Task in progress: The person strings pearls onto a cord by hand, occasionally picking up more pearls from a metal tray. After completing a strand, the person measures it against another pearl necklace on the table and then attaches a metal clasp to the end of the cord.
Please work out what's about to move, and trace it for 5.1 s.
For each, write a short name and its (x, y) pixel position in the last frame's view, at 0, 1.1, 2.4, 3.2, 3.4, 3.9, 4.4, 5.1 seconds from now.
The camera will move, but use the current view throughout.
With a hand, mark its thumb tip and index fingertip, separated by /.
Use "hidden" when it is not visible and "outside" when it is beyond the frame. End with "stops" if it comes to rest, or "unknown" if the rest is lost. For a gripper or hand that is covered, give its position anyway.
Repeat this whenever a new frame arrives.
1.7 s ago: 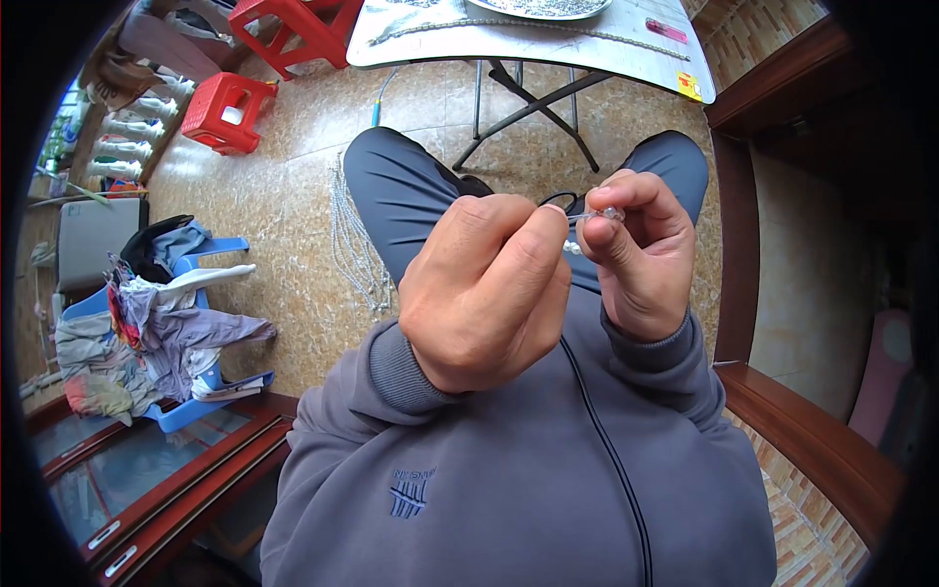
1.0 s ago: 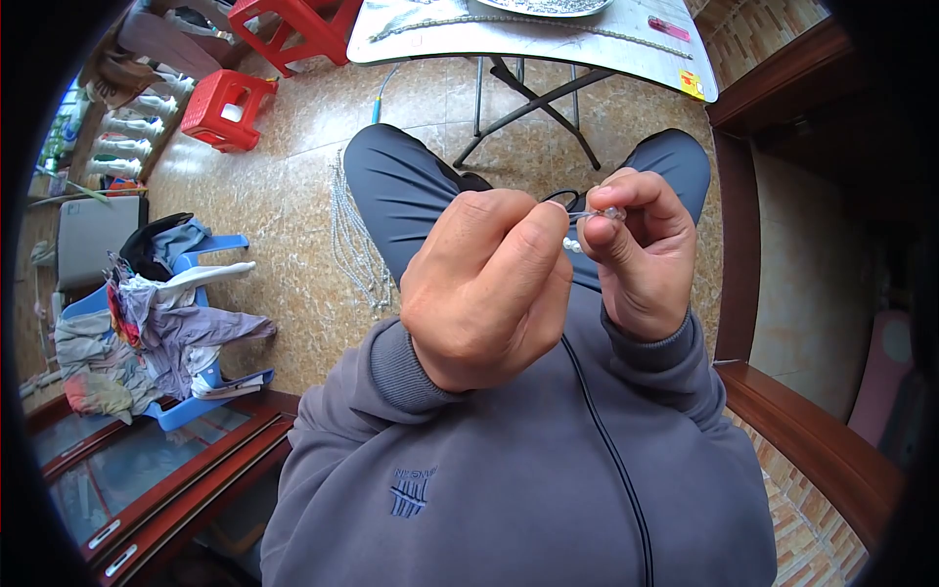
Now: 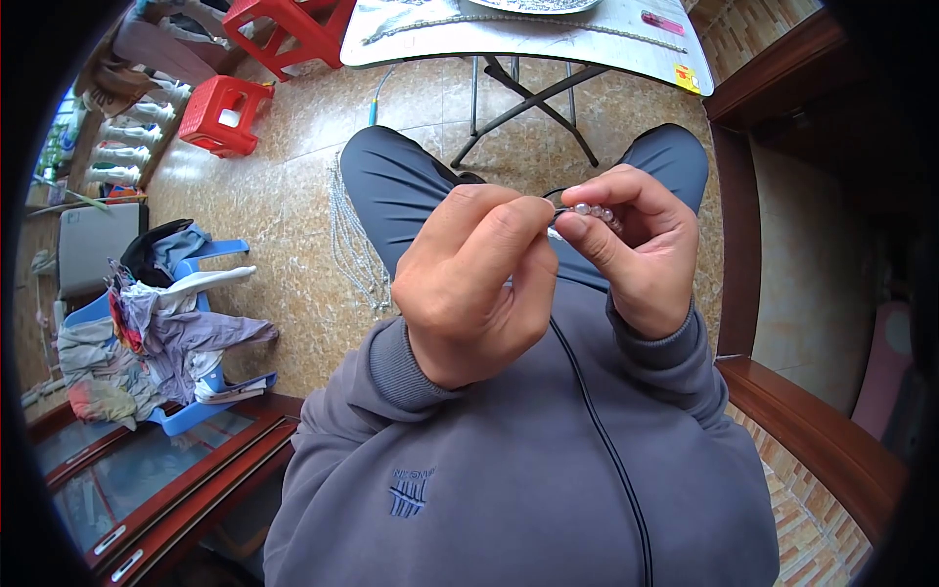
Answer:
pearl strand with metal clasp: (584, 214) (566, 216) (550, 218) (541, 223) (538, 219) (543, 215) (531, 209) (543, 207)
left hand: (530, 233)/(554, 215) (526, 224)/(547, 207) (525, 226)/(532, 202) (524, 232)/(510, 212) (527, 226)/(516, 212) (526, 208)/(518, 191) (515, 188)/(516, 187) (529, 196)/(534, 198)
right hand: (560, 231)/(572, 199) (559, 218)/(564, 182) (554, 217)/(558, 198) (548, 226)/(549, 206) (547, 225)/(547, 205) (562, 198)/(556, 188) (557, 196)/(557, 195) (563, 191)/(563, 195)

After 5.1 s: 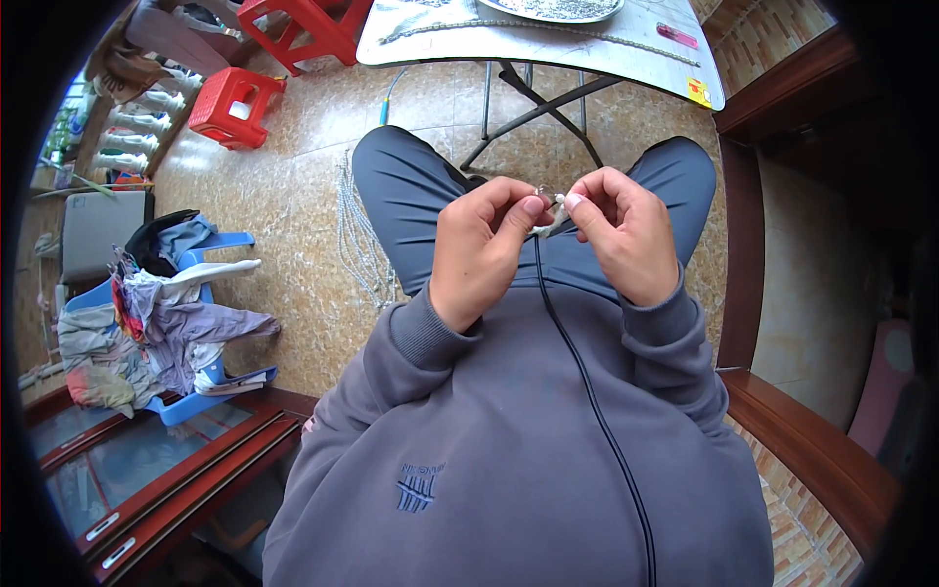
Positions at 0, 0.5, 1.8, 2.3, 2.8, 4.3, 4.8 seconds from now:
pearl strand with metal clasp: (555, 216) (554, 203) (555, 203) (554, 213) (550, 231) (547, 171) (547, 180)
left hand: (542, 205)/(547, 206) (516, 199)/(520, 201) (531, 214)/(531, 223) (528, 211)/(527, 225) (525, 211)/(517, 221) (523, 93)/(502, 120) (516, 71)/(495, 103)
right hand: (575, 201)/(575, 205) (580, 202)/(579, 204) (602, 169)/(601, 176) (593, 183)/(580, 188) (574, 217)/(568, 224) (552, 182)/(554, 180) (570, 200)/(569, 207)

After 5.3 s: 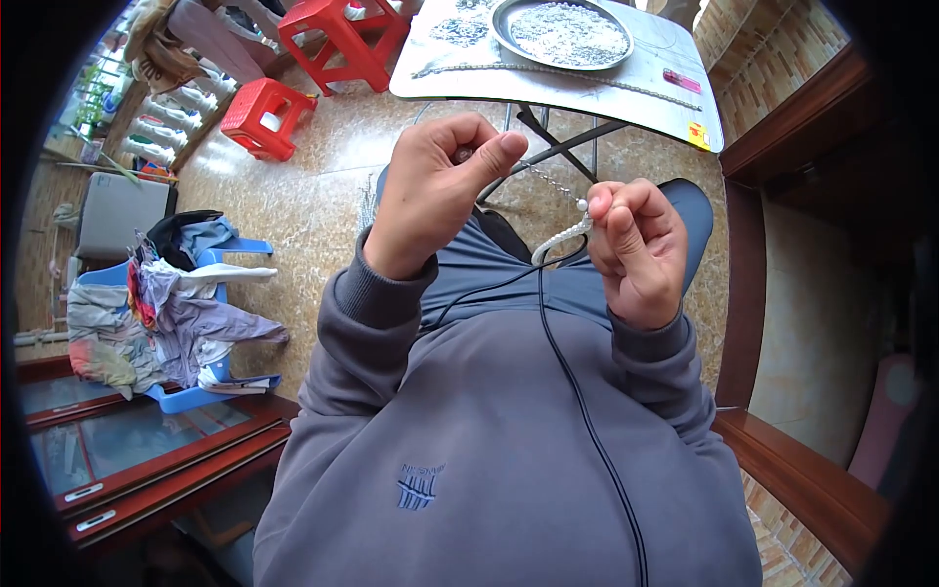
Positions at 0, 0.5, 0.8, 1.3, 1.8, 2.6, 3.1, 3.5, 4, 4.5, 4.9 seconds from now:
pearl strand with metal clasp: (580, 220) (561, 231) (560, 227) (572, 223) (579, 227) (557, 249) (537, 259) (536, 267) (554, 240) (562, 230) (543, 206)
left hand: (528, 143)/(509, 170) (525, 180)/(520, 195) (528, 199)/(533, 189) (566, 227)/(571, 213) (564, 223)/(573, 223) (563, 224)/(569, 232) (544, 231)/(552, 238) (542, 239)/(550, 251) (551, 230)/(565, 235) (555, 233)/(560, 212) (545, 216)/(546, 205)
right hand: (616, 215)/(612, 216) (584, 213)/(578, 218) (590, 198)/(577, 202) (591, 191)/(576, 192) (600, 195)/(586, 195) (585, 210)/(576, 216) (583, 222)/(573, 230) (584, 224)/(574, 230) (594, 203)/(583, 208) (596, 201)/(583, 204) (584, 192)/(578, 193)

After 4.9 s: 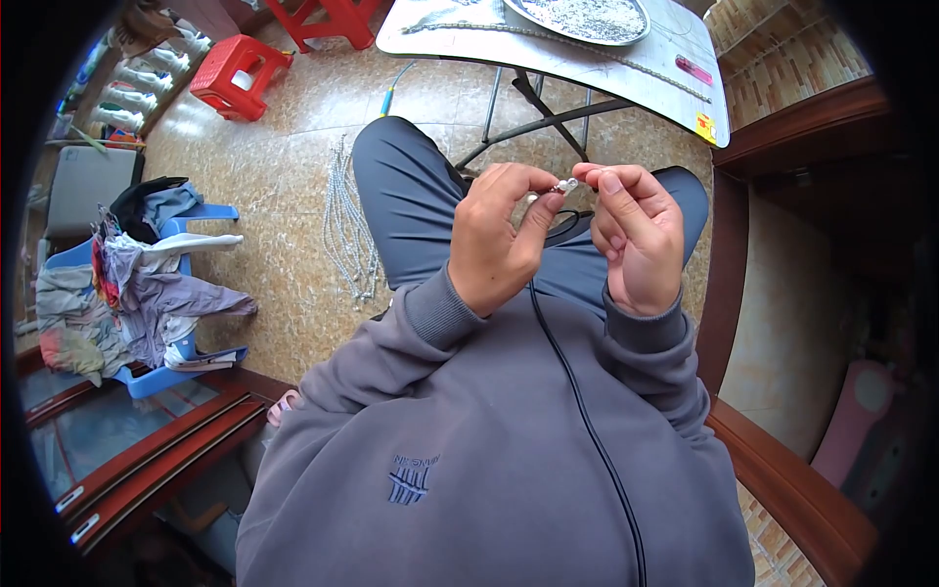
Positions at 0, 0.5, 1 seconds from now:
right hand: (607, 180)/(599, 180) (614, 191)/(604, 189) (582, 204)/(588, 179)

